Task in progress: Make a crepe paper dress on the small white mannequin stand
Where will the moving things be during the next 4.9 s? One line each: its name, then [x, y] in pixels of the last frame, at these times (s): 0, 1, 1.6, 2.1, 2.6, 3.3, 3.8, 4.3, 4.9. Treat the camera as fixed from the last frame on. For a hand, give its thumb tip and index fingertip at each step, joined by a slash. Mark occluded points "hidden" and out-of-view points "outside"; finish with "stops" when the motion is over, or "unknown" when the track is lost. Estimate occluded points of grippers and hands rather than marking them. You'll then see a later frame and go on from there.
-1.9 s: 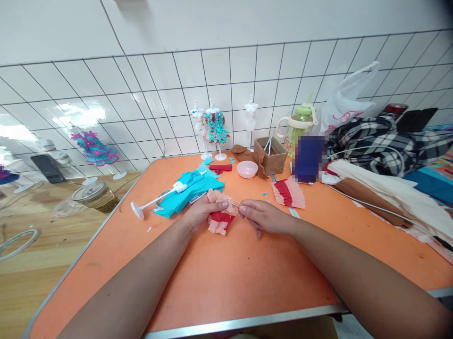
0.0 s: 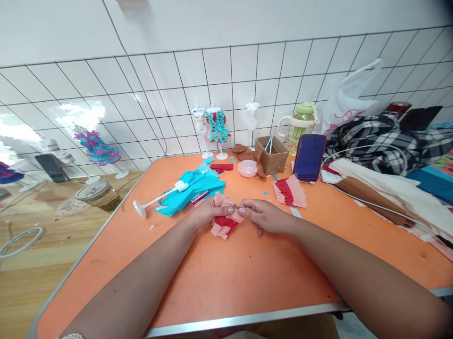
left hand: [235, 210]/[234, 212] [230, 206]/[233, 204] [233, 207]/[235, 211] [234, 208]/[234, 211] [235, 211]/[238, 212] [222, 205]/[225, 199] [230, 207]/[233, 207] stops

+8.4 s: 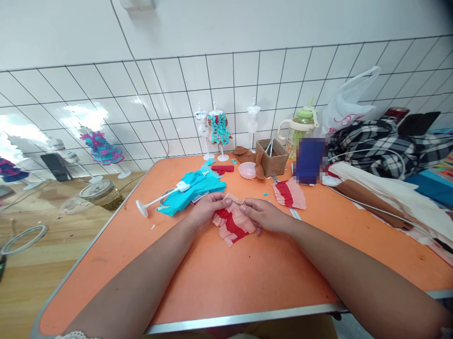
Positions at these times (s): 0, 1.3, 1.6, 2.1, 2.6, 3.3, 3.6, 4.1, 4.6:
pink and red pleated crepe paper piece: [233, 223] [233, 225] [233, 225] [231, 226] [230, 226] [231, 227] [227, 219] stops
black thread snips: hidden hidden hidden hidden hidden [238, 207] [263, 197] [268, 197] hidden
small pink crepe paper scrap: hidden hidden hidden hidden hidden hidden [256, 193] [256, 197] [249, 201]
left hand: [232, 201]/[232, 202] [235, 204]/[234, 211] [236, 204]/[236, 209] [237, 209]/[236, 214] [235, 207]/[236, 212] [236, 207]/[236, 212] [226, 195]/[227, 194] [222, 193]/[221, 199] [224, 197]/[222, 205]
right hand: [239, 207]/[243, 217] [239, 207]/[243, 217] [239, 207]/[243, 217] [238, 208]/[238, 218] [238, 207]/[242, 218] [239, 204]/[244, 217] [264, 205]/[260, 194] [264, 204]/[261, 203] [272, 212]/[260, 196]

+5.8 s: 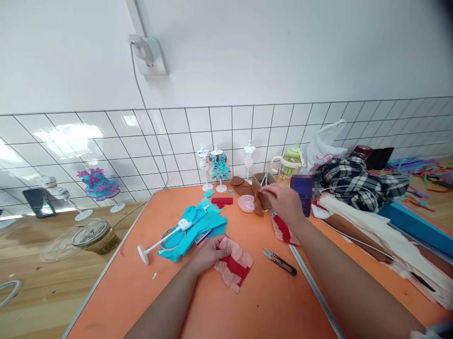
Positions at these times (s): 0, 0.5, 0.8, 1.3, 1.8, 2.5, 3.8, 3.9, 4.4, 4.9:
pink and red pleated crepe paper piece: [234, 265] [234, 265] [240, 247] [235, 235] [228, 232] [234, 225] [237, 228] stops
black thread snips: [281, 262] [281, 262] [275, 256] [266, 247] [258, 239] [255, 257] [250, 252] [250, 253] [249, 250] [255, 260]
left hand: [233, 252]/[226, 251] [234, 252]/[231, 250] [208, 222]/[224, 225] [240, 245]/[240, 246] [231, 227]/[231, 225] [239, 235]/[235, 225] [243, 237]/[236, 228] [243, 237]/[236, 228] [242, 236]/[235, 225] [242, 238]/[239, 226]
right hand: [264, 193]/[259, 192] [243, 232]/[239, 219] [241, 234]/[243, 238] [253, 231]/[250, 234] [256, 246]/[260, 249] [247, 241]/[246, 255] [246, 244]/[249, 258] stops

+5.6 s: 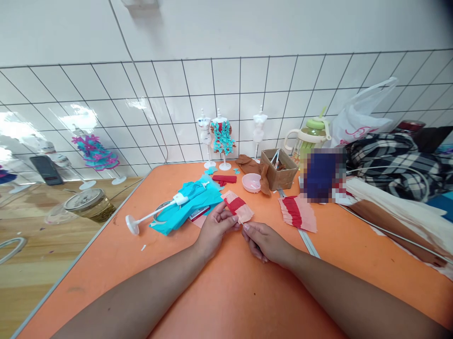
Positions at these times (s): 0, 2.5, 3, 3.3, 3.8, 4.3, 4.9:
pink and red pleated crepe paper piece: [237, 206] [230, 208] [228, 210] [229, 205] [230, 200] [236, 203] [235, 202]
black thread snips: [253, 243] [261, 244] [261, 244] [256, 232] [250, 237] [254, 243] [254, 246]
left hand: [240, 217]/[237, 204] [233, 218]/[233, 208] [227, 212]/[227, 207] [225, 207]/[225, 203] [233, 208]/[231, 199] [238, 212]/[236, 203] [237, 212]/[234, 201]

